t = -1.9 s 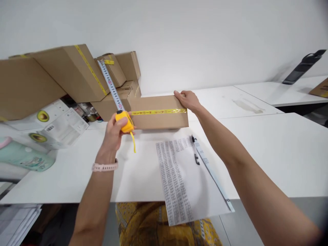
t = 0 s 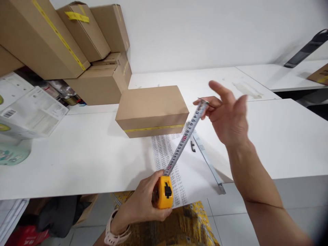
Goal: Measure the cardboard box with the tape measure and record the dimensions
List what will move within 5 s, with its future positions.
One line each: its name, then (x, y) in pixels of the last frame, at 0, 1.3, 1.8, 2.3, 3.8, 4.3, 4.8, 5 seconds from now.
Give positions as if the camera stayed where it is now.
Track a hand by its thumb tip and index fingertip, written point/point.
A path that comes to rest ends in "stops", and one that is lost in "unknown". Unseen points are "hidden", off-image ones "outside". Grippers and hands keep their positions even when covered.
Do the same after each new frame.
yellow tape measure: (164, 192) (148, 145) stops
black and white pen: (192, 143) (219, 117) (207, 128) (206, 128) stops
left hand: (168, 211)/(169, 174) (190, 166)/(189, 148) (195, 165)/(191, 146) stops
right hand: (205, 103)/(197, 90) (209, 119)/(210, 118) (187, 131)/(188, 134) (185, 131)/(189, 132) stops

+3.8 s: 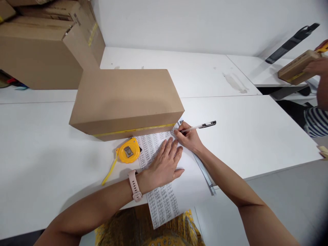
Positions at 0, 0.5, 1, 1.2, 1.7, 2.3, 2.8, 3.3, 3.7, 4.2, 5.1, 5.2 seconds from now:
black and white pen: (196, 127) (196, 127) (197, 127) (197, 127) (197, 125) (197, 126) (197, 126) (198, 125) (198, 125) (198, 125) (189, 135) (189, 135)
left hand: (184, 169)/(181, 148) (184, 169)/(181, 148) (185, 170)/(181, 148) (185, 170)/(181, 148) (185, 169)/(181, 147) (184, 170)/(181, 147) (185, 170)/(181, 148) (184, 170)/(181, 148) (184, 169)/(181, 148) (184, 170)/(181, 148) (138, 158)/(134, 147) (134, 157)/(128, 144)
right hand: (173, 130)/(180, 134) (173, 130)/(181, 133) (174, 129)/(181, 133) (174, 130)/(181, 133) (175, 130)/(181, 132) (175, 129)/(181, 132) (176, 129)/(182, 132) (175, 129)/(182, 131) (176, 128)/(182, 131) (176, 128)/(183, 131) (201, 118)/(195, 112) (203, 116)/(198, 110)

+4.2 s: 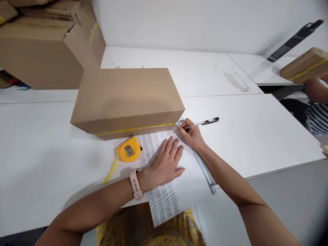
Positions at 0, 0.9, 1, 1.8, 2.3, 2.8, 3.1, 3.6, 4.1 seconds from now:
yellow tape measure: (129, 150) (132, 149) (131, 148) (76, 146) (41, 89) (53, 89) (41, 88) (140, 151) (140, 132)
black and white pen: (198, 124) (198, 146) stops
left hand: (185, 168)/(181, 147) (139, 157)/(135, 146) (135, 156)/(129, 143) (59, 168)/(72, 139) (13, 76)/(35, 78) (25, 81)/(53, 84) (1, 84)/(35, 82) (132, 162)/(150, 150) (135, 117)/(148, 130)
right hand: (176, 127)/(183, 130) (201, 117)/(196, 111) (203, 115)/(198, 109) (193, 124)/(194, 130) (167, 82)/(171, 81) (164, 83)/(168, 86) (167, 77)/(176, 88) (133, 48)/(136, 63) (127, 58)/(127, 65)

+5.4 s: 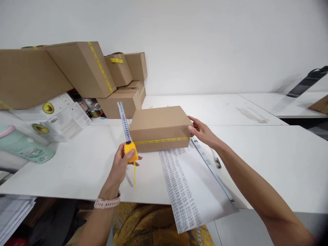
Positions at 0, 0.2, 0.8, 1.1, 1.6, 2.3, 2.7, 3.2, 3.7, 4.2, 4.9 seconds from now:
cardboard box with yellow tape: (160, 129) (163, 123) (164, 121) (163, 120) (163, 121) (162, 122) (156, 134) (152, 129) stops
yellow tape measure: (131, 152) (123, 135) (166, 167) (171, 172) (174, 170) (168, 174) (169, 197) (183, 219) (169, 180) (161, 162) (161, 162)
black and white pen: (216, 159) (216, 159) (216, 159) (216, 159) (216, 159) (216, 159) (216, 159) (216, 159) (216, 152) (223, 139) (215, 140)
paper sheet with written numbers: (194, 184) (194, 184) (194, 184) (194, 184) (194, 184) (194, 184) (194, 184) (194, 184) (194, 184) (194, 177) (189, 177)
left hand: (136, 148)/(132, 145) (129, 131)/(127, 129) (172, 169)/(168, 156) (176, 173)/(172, 160) (182, 175)/(173, 159) (173, 181)/(168, 161) (176, 214)/(171, 179) (186, 240)/(182, 186) (174, 186)/(176, 165) (196, 176)/(196, 160) (203, 177)/(203, 159)
right hand: (189, 124)/(187, 115) (184, 109)/(186, 103) (182, 103)/(182, 106) (182, 103)/(175, 101) (175, 108)/(166, 102) (179, 107)/(170, 101) (174, 138)/(170, 132) (220, 146)/(210, 145) (209, 144)/(214, 144) (218, 141)/(215, 137) (197, 139)/(199, 143)

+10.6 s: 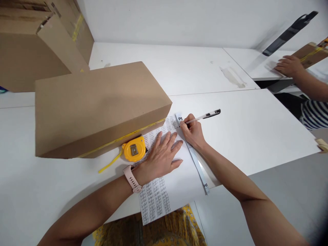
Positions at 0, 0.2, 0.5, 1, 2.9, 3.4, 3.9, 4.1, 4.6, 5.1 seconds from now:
cardboard box with yellow tape: (102, 110) (102, 110) (102, 110) (102, 110) (102, 110) (102, 110) (102, 110) (102, 110) (115, 107) (118, 104)
yellow tape measure: (134, 149) (134, 149) (134, 149) (134, 149) hidden outside outside outside outside outside
black and white pen: (200, 118) (199, 118) (201, 117) (192, 126) (192, 126) hidden hidden hidden hidden hidden
right hand: (181, 123)/(185, 125) (181, 123)/(186, 125) (181, 121)/(186, 125) (202, 119)/(191, 110) (165, 68)/(170, 72) (142, 80)/(148, 86) (136, 68)/(144, 76) (137, 69)/(141, 76) (139, 71)/(148, 78) (140, 71)/(147, 78)

